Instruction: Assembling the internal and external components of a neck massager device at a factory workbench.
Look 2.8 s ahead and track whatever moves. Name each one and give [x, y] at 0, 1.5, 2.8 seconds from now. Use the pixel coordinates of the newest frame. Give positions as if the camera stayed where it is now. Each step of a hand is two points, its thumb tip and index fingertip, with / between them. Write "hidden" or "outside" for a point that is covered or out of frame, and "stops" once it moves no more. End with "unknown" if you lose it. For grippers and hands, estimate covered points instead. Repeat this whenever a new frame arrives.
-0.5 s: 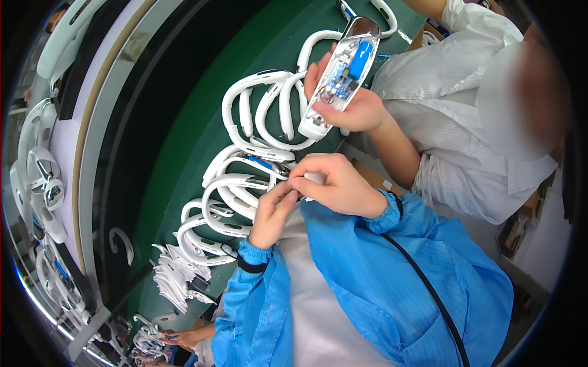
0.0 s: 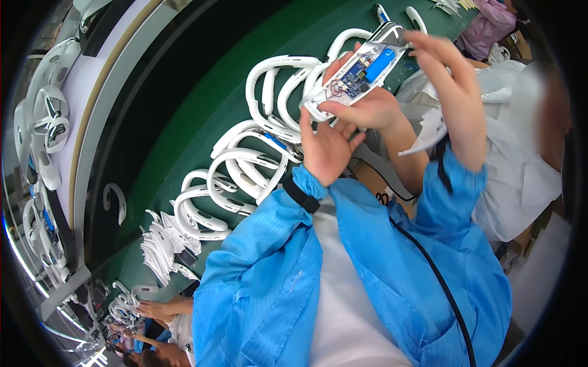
white neck massager with circuit board and blue battery: [358, 75] [231, 157] [276, 169]
white plastic cover shell with slot: [427, 134] [293, 169] [269, 160]
left hand: [298, 107]/[342, 100] [177, 126]/[231, 112] [271, 160]/[280, 132]
right hand: [419, 61]/[413, 44] [257, 124]/[249, 112] [258, 105]/[255, 93]

